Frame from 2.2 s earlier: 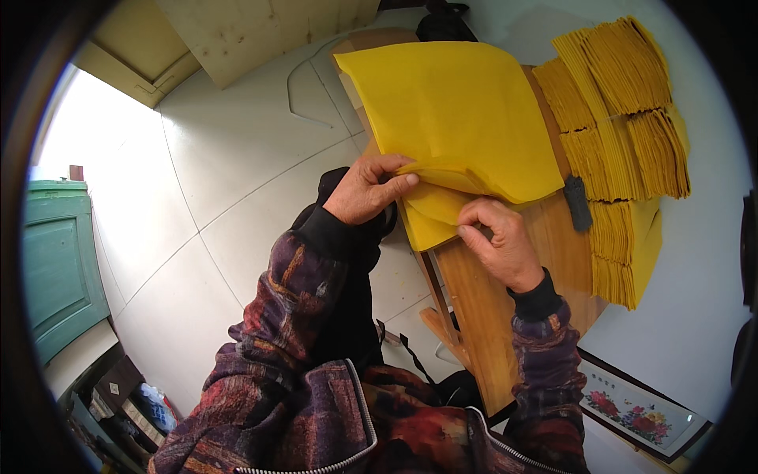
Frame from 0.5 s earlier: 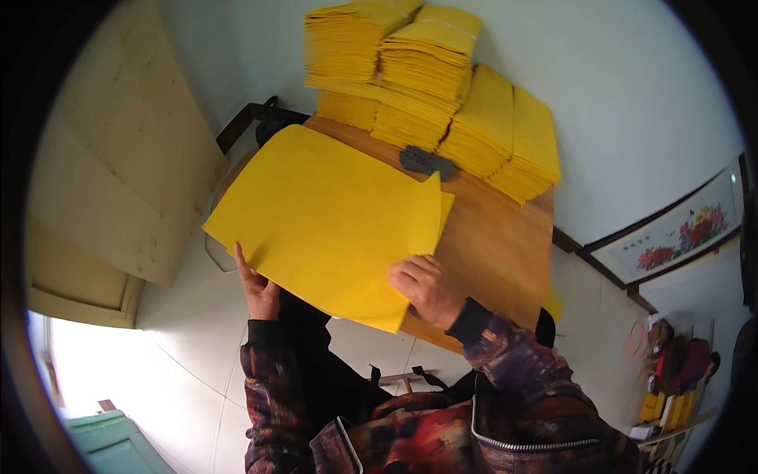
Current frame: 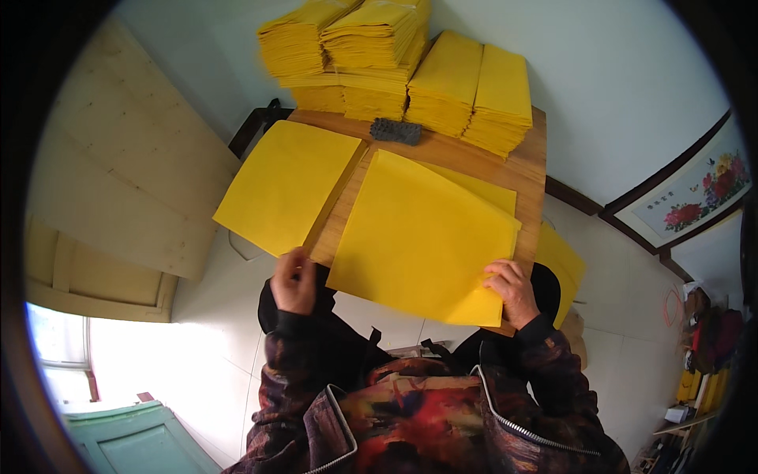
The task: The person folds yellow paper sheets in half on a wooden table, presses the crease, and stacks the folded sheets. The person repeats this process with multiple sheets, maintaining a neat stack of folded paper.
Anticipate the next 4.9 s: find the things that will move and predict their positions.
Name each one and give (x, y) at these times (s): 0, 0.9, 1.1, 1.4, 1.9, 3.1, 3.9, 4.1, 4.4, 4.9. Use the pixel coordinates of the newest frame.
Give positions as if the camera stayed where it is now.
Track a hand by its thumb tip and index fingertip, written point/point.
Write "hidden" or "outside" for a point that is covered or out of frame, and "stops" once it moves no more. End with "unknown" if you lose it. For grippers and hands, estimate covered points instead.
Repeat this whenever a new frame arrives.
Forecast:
bunch of yellow paper sheets: (424, 241) (431, 240) (430, 241) (430, 241) (433, 242) (436, 241) (447, 237) (442, 234) stops
left hand: (307, 264)/(301, 251) (353, 208)/(343, 189) (362, 192)/(351, 177) (364, 185)/(354, 172) (363, 183)/(355, 171) (374, 191)/(377, 181) (395, 261)/(400, 229) (403, 313)/(420, 279) (392, 297)/(410, 277) (397, 294)/(409, 286)
right hand: (491, 288)/(490, 285) (510, 228)/(520, 214) (504, 225)/(513, 212) (507, 220)/(516, 206) (513, 209)/(520, 198) (492, 223)/(497, 205) (501, 278)/(506, 261) (468, 318)/(472, 300) (464, 317)/(466, 304) (465, 315)/(469, 309)

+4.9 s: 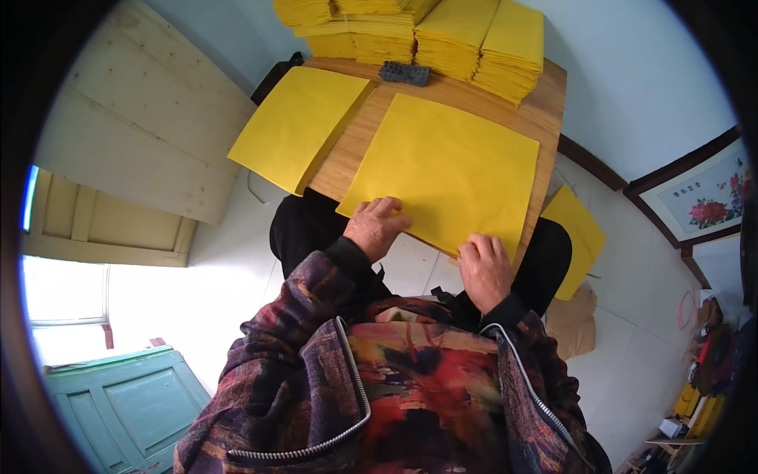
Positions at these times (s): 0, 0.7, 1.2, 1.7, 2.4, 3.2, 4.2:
bunch of yellow paper sheets: (444, 175) (444, 177) (449, 180) (451, 186) (444, 191) (445, 203) (441, 211)
left hand: (395, 230)/(407, 222) (427, 248)/(417, 221) (428, 244)/(422, 218) (427, 247)/(421, 229) (419, 232)/(420, 210) (407, 224)/(411, 206) (403, 236)/(409, 219)
right hand: (463, 258)/(467, 253) (469, 239)/(471, 239) (434, 251)/(451, 239) (442, 248)/(455, 236) (452, 241)/(454, 227) (457, 244)/(459, 231) (481, 234)/(483, 223)

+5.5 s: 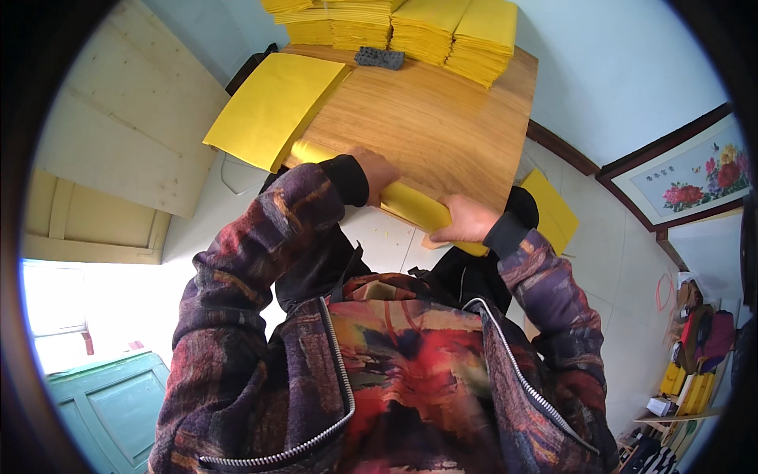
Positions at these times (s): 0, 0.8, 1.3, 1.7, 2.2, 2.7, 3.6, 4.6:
bunch of yellow paper sheets: (397, 197) (399, 173) (379, 172) (369, 174) (365, 172) (365, 173) (419, 158) (432, 160)
left hand: (375, 204)/(383, 185) (351, 173)/(349, 141) (389, 207)/(410, 181) (381, 207)/(412, 183) (384, 190)/(399, 177) (393, 187)/(397, 176) (407, 203)/(415, 201) (363, 192)/(360, 165)
right hand: (434, 238)/(438, 216) (425, 244)/(425, 235) (417, 248)/(416, 240) (415, 257)/(411, 249) (408, 241)/(416, 223) (407, 223)/(414, 222) (465, 154)/(473, 157) (476, 109)/(477, 109)

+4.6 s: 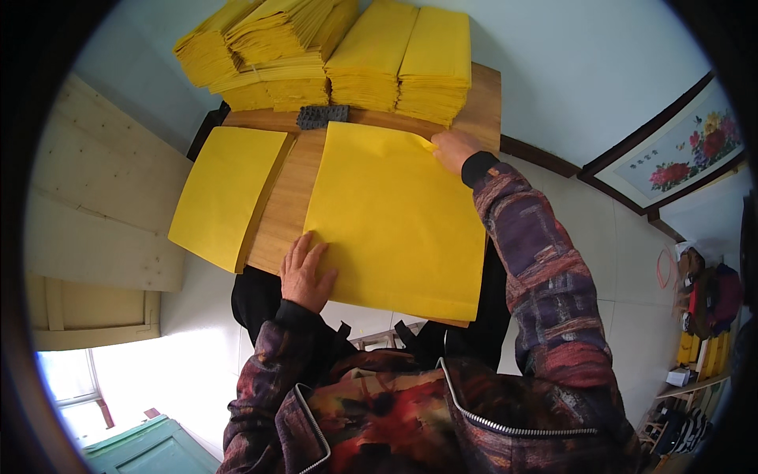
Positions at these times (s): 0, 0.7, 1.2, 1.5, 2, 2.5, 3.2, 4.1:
left hand: (331, 273)/(323, 245) (330, 268)/(322, 242) (323, 240)/(313, 207) (324, 240)/(315, 207) (313, 248)/(300, 215) (365, 301)/(370, 269) (322, 254)/(304, 220) (337, 268)/(336, 240)
right hand: (438, 151)/(439, 149) (489, 177)/(493, 168) (482, 258)/(493, 237) (469, 271)/(485, 249) (478, 284)/(488, 261) (453, 274)/(453, 255) (465, 242)/(483, 216) (398, 231)/(400, 199)

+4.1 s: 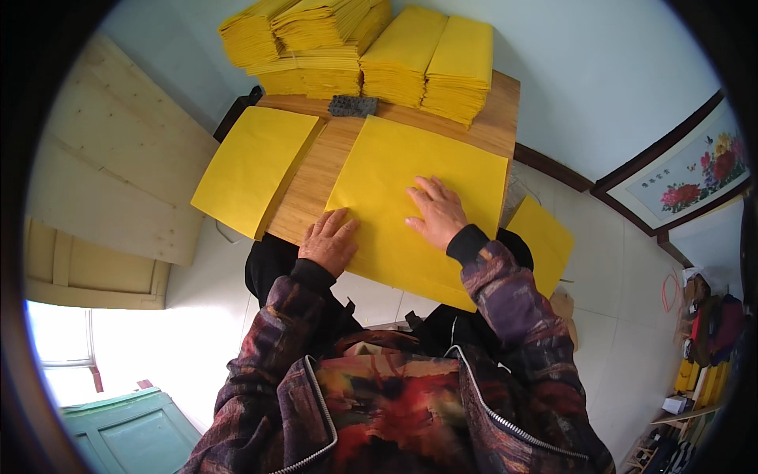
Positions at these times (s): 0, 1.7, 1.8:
left hand: (352, 248)/(355, 221) (317, 254)/(327, 245) (317, 254)/(325, 245)
right hand: (415, 218)/(419, 189) (467, 304)/(466, 274) (467, 303)/(466, 274)

